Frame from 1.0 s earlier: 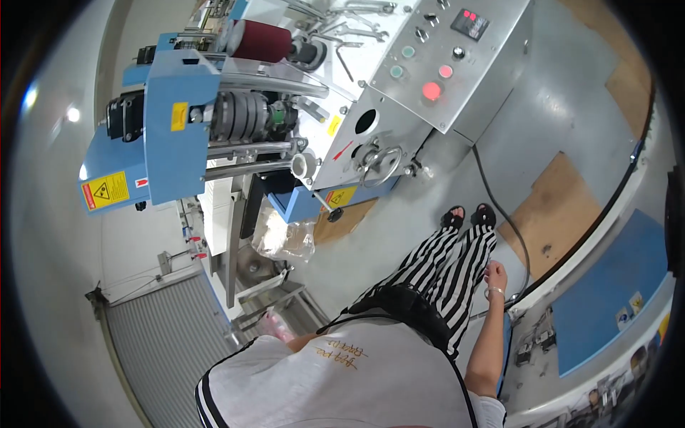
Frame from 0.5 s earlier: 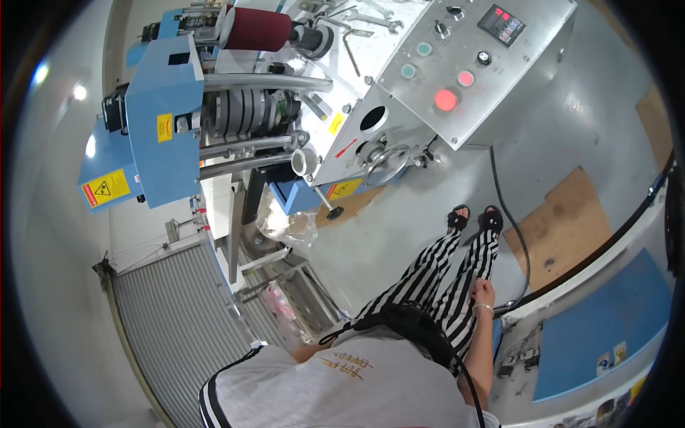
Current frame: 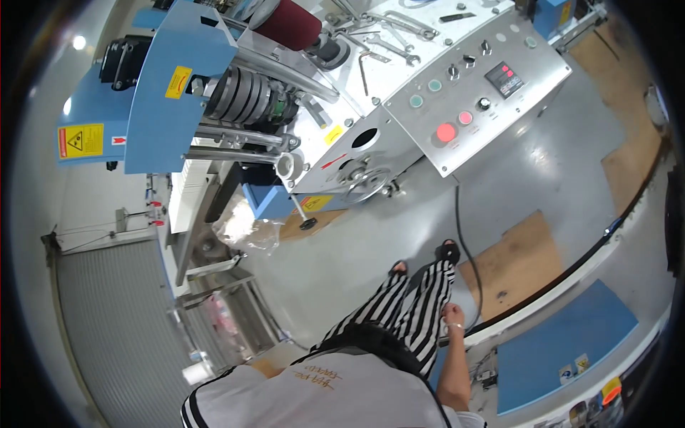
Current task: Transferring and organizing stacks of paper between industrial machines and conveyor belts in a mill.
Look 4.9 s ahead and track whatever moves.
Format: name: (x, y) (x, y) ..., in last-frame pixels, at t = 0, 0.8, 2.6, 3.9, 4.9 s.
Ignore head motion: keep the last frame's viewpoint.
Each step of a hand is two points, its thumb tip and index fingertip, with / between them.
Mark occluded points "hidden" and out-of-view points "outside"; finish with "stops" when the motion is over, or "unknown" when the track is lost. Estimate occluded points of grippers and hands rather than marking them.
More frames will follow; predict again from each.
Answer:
left hand: (305, 235)/(305, 238) (316, 224)/(318, 226) (347, 297)/(348, 294) (332, 326)/(335, 325) (302, 330)/(304, 330)
right hand: (448, 303)/(445, 307) (427, 327)/(431, 326) (487, 200)/(487, 204) (394, 292)/(399, 290) (311, 237)/(317, 237)

